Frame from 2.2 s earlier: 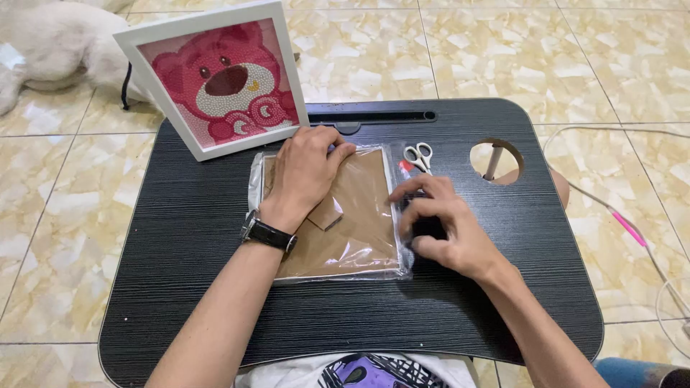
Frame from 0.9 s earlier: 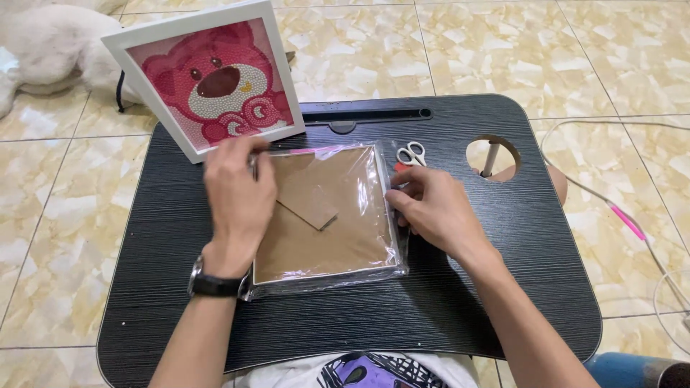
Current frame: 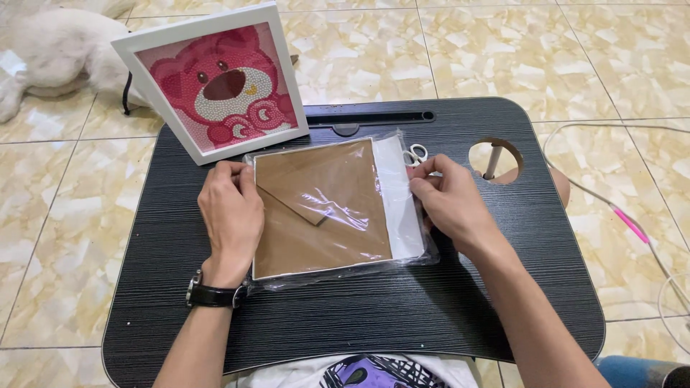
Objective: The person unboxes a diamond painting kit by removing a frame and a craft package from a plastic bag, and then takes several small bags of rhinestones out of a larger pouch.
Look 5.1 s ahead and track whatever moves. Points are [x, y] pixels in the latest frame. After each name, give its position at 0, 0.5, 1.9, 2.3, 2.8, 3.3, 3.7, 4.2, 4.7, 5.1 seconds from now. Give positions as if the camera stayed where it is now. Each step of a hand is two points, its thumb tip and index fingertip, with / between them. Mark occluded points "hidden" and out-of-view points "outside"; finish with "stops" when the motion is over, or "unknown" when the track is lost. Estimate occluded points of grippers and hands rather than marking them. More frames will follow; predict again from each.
empty white picture frame: [320, 208] [341, 200] [391, 184] [394, 182] [393, 181] [399, 176] [408, 163] [304, 157] [301, 203] [302, 205]
clear zipper bag: [318, 216] [308, 217] [256, 223] [256, 223] [249, 222] [249, 222] [249, 222] [290, 241] [292, 251] [293, 253]
cartoon bunny diamond painting canvas: [397, 200] [415, 187] [452, 162] [452, 159] [451, 149] [450, 138] [468, 146] [325, 152] [299, 192] [296, 194]
clear cellophane sleeve: [408, 200] [424, 187] [460, 159] [460, 156] [460, 144] [457, 138] [476, 151] [331, 155] [301, 195] [298, 197]
left hand: [244, 168]/[247, 172] [229, 167]/[230, 171] [171, 190]/[173, 195] [183, 184]/[173, 195] [332, 175]/[330, 166] [368, 188]/[356, 171] [390, 173]/[361, 166] [275, 117]/[348, 140] [253, 172]/[256, 174] [257, 176]/[256, 174]
right hand: [410, 184]/[408, 180] [442, 169]/[439, 163] [484, 155]/[477, 145] [473, 150]/[472, 145] [455, 152]/[485, 144] [453, 152]/[459, 145] [491, 132]/[461, 123] [385, 153]/[354, 151] [358, 178]/[340, 174] [355, 180]/[360, 159]

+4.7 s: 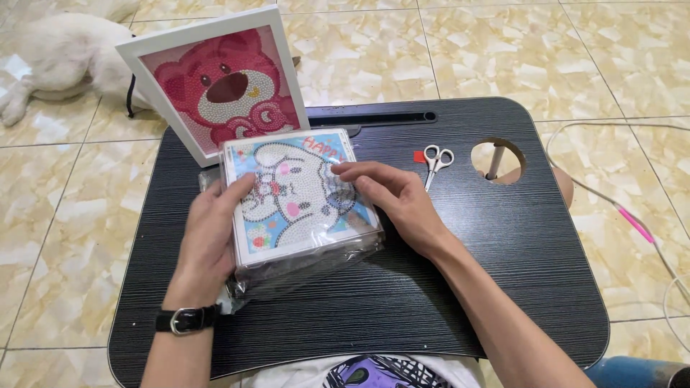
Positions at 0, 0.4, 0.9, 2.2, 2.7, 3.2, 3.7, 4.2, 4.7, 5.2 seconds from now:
empty white picture frame: [302, 205] [302, 207] [297, 213] [299, 203] [299, 203] [299, 203] [301, 201] [262, 224] [248, 228] [223, 234]
clear zipper bag: [293, 253] [294, 255] [280, 231] [280, 231] [280, 231] [280, 231] [282, 225] [248, 251] [233, 254] [206, 262]
cartoon bunny diamond painting canvas: [300, 194] [297, 196] [292, 202] [398, 183] [383, 174] [412, 147] [444, 138] [433, 144] [428, 149] [413, 162]
clear cellophane sleeve: [302, 197] [299, 199] [295, 204] [403, 183] [386, 176] [415, 148] [447, 140] [436, 147] [431, 151] [416, 164]
left hand: [253, 175]/[257, 176] [257, 179]/[257, 177] [239, 182]/[214, 175] [319, 174]/[317, 177] [337, 168]/[317, 151] [337, 163]/[332, 152] [377, 209]/[339, 181] [336, 238]/[302, 207] [315, 207]/[285, 190] [313, 187]/[278, 167]
right hand: [358, 180]/[340, 176] [355, 182]/[360, 161] [344, 198]/[354, 169] [429, 143]/[438, 138] [418, 173]/[412, 161] [447, 141]/[446, 133] [480, 136]/[480, 128] [468, 136]/[472, 134] [461, 140]/[461, 134] [445, 151]/[446, 142]

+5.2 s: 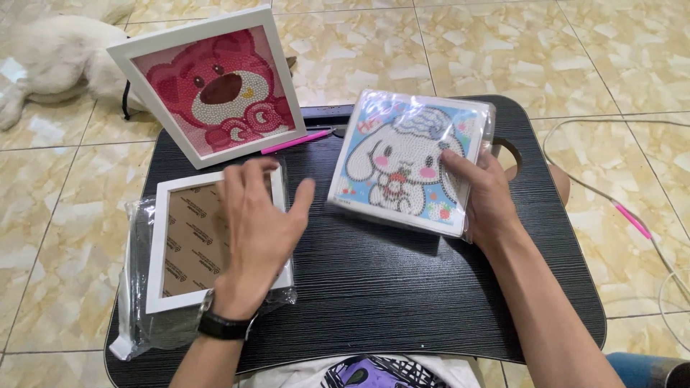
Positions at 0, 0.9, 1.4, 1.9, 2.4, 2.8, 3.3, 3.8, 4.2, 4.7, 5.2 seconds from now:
cartoon bunny diamond painting canvas: [410, 162] [397, 149] [351, 201] [363, 190] [379, 182] [381, 190] [383, 190] [377, 195] [384, 202] [389, 200] [389, 200]
clear cellophane sleeve: [413, 164] [397, 149] [353, 202] [368, 194] [384, 184] [386, 192] [387, 192] [379, 197] [386, 203] stops
pouch with green tray, pen and rhinestone packets: hidden hidden [346, 201] [349, 193] [361, 183] [360, 189] [361, 189] [359, 196] [363, 202] stops
left hand: [309, 187]/[274, 168] [265, 131]/[321, 159] [302, 195]/[304, 167] [306, 178]/[306, 157] [338, 152]/[298, 129] [360, 171]/[324, 128] [386, 194]/[347, 151] [341, 164]/[314, 129] [327, 156]/[327, 143] [330, 153]/[333, 150] [326, 154]/[328, 155]
right hand: [441, 150]/[442, 141] [431, 177]/[431, 153] [396, 219]/[379, 181] [449, 213]/[439, 130] [442, 174]/[458, 140] [439, 176]/[449, 150] [432, 180]/[426, 162] [398, 193]/[394, 164] [383, 177]/[369, 164] [359, 186]/[336, 164] [362, 187]/[338, 157]

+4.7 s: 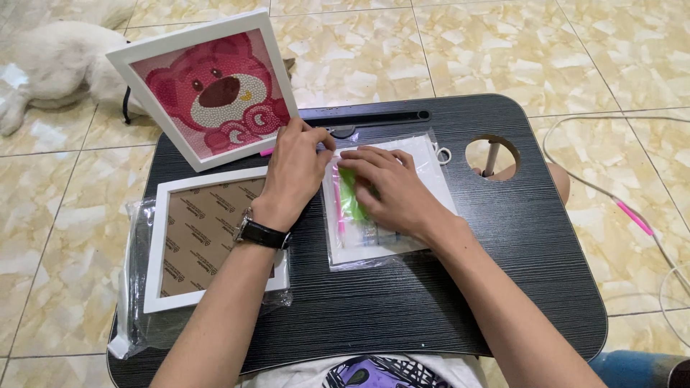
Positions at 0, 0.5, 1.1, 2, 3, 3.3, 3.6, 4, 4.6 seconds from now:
left hand: [328, 154]/[332, 151] [324, 156]/[327, 156] [307, 170]/[309, 169] [322, 173]/[320, 173] [333, 178]/[332, 170] [331, 177]/[333, 167] [333, 173]/[332, 170] [327, 180]/[325, 180] [335, 195]/[337, 184]

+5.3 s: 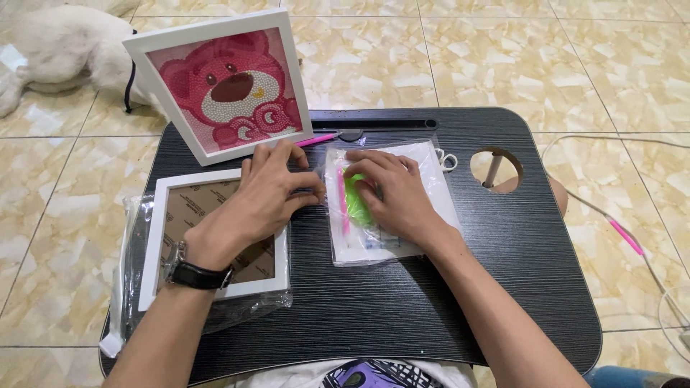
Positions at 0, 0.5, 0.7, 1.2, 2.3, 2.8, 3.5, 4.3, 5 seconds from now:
cartoon bunny diamond painting canvas: [390, 203] [392, 203] [391, 202] [388, 201] [387, 203] [385, 205] [387, 201] [375, 196] [353, 195]
pouch with green tray, pen and rhinestone packets: [364, 207] [366, 208] [365, 207] [362, 206] [362, 207] [365, 207] [368, 200] [359, 197] [340, 200]
left hand: [318, 201]/[316, 199] [346, 224]/[343, 220] [342, 226]/[334, 223] [321, 231]/[313, 232] [312, 250]/[306, 249] [321, 210]/[318, 215] [328, 177]/[331, 177] [324, 175]/[324, 169] [302, 177]/[298, 175]
right hand: [357, 186]/[345, 179] [346, 193]/[345, 176] [343, 191]/[345, 179] [338, 192]/[341, 179] [340, 192]/[339, 179] [359, 174]/[354, 167] [428, 178]/[436, 161] [440, 173]/[453, 156] [466, 169]/[477, 154]

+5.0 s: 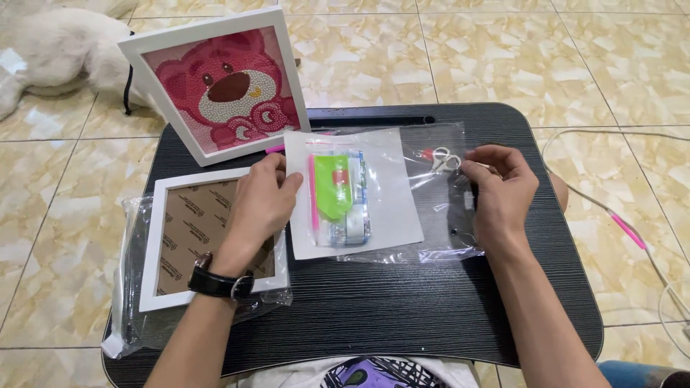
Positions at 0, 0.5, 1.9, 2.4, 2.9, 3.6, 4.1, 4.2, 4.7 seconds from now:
cartoon bunny diamond painting canvas: [351, 193] [353, 199] [348, 184] [349, 188] [348, 197] [365, 207] stops
clear cellophane sleeve: [397, 194] [398, 197] [465, 181] [477, 186] [497, 179] [433, 174] [368, 189] [368, 192] [360, 185]
pouch with green tray, pen and rhinestone packets: [339, 198] [338, 207] [340, 191] [339, 194] [336, 203] [348, 211] stops
left hand: [300, 176]/[296, 174] [319, 183]/[297, 176] [309, 183]/[285, 173] [305, 185]/[283, 176] [299, 191]/[284, 180] [289, 144]/[297, 158] [310, 189]/[289, 158] [308, 193]/[289, 161] [333, 172]/[308, 150]
right hand: [465, 165]/[476, 149] [449, 165]/[463, 144] [535, 157]/[548, 147] [548, 164]/[560, 155] [586, 172]/[607, 163] [502, 145]/[510, 138] [402, 161]/[430, 137] [400, 168]/[429, 139] [377, 159]/[380, 151]

